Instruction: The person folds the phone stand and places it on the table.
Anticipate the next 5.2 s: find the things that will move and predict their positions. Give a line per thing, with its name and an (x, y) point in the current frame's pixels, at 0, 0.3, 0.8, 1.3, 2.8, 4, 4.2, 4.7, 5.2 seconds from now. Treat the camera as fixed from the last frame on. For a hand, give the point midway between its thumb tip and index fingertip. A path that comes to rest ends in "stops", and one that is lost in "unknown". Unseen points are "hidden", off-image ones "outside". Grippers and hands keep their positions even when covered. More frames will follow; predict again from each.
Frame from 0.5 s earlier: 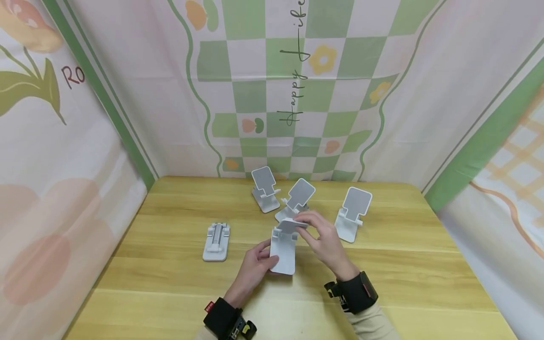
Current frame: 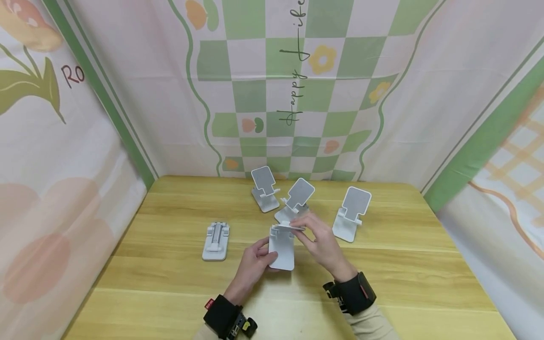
left hand: (284, 245) (282, 246) (283, 245) (280, 243) (279, 241) (273, 233) (276, 234) stops
right hand: (301, 231) (300, 232) (300, 238) (295, 246) (301, 222) (301, 228) stops

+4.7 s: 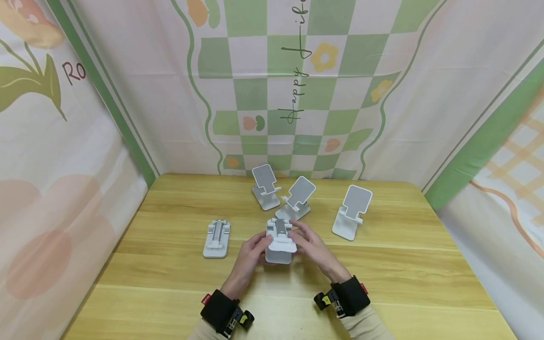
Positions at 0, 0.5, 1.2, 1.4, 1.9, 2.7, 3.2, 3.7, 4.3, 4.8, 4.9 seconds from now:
white folding phone stand: (280, 240) (279, 241) (279, 242) (279, 243) (276, 243) (248, 238) stops
left hand: (278, 234) (278, 236) (277, 240) (277, 240) (275, 240) (248, 236) (246, 234) (249, 235) stops

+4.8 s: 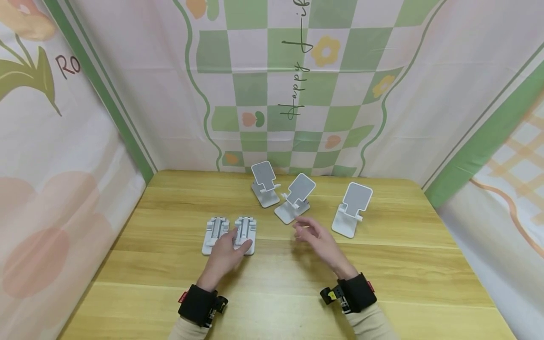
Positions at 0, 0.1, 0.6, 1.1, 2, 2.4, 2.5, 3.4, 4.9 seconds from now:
white folding phone stand: (352, 210) (352, 210) (352, 210) (352, 210) (352, 210) (352, 212) (353, 211) (345, 195) (292, 231)
left hand: (251, 235) (252, 235) (255, 230) (255, 233) (261, 237) (264, 240) (265, 239) (277, 235) (294, 239)
right hand: (306, 225) (311, 221) (345, 200) (376, 191) (367, 196) (371, 196) (372, 195) (365, 177) (301, 213)

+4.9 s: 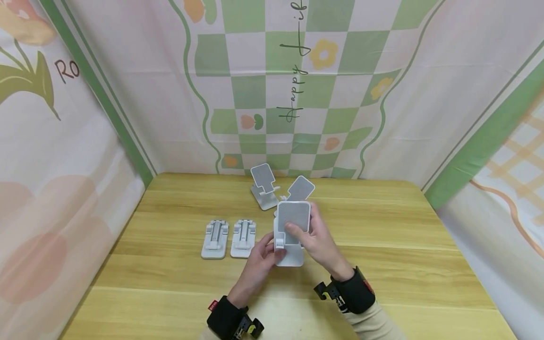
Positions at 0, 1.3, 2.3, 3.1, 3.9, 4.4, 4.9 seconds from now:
white folding phone stand: (291, 233) (289, 238) (290, 241) (290, 244) stops
right hand: (300, 215) (295, 228) (295, 229) (297, 229) (299, 229) (301, 226) (300, 221)

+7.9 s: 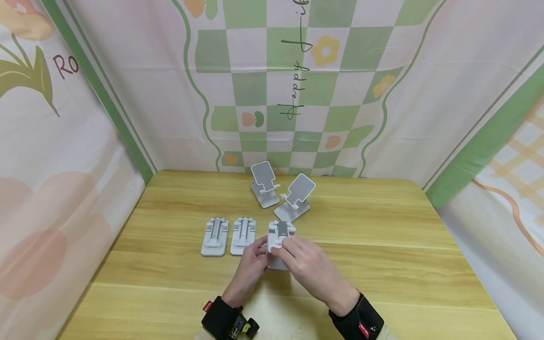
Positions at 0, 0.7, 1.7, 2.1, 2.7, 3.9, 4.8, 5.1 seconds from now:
right hand: (287, 254) (283, 254) (301, 226) (300, 228) (300, 228) (296, 231) stops

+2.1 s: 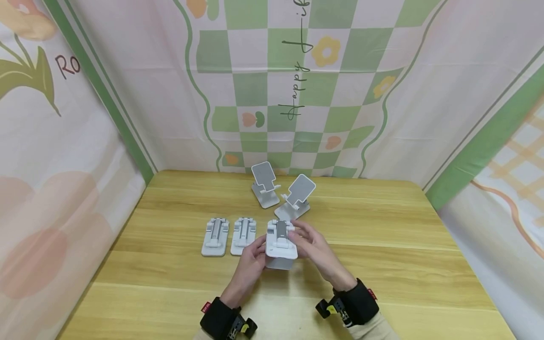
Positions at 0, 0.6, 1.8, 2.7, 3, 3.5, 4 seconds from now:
left hand: (280, 243) (278, 237) (279, 238) (280, 241) (280, 241) (278, 242) (266, 243)

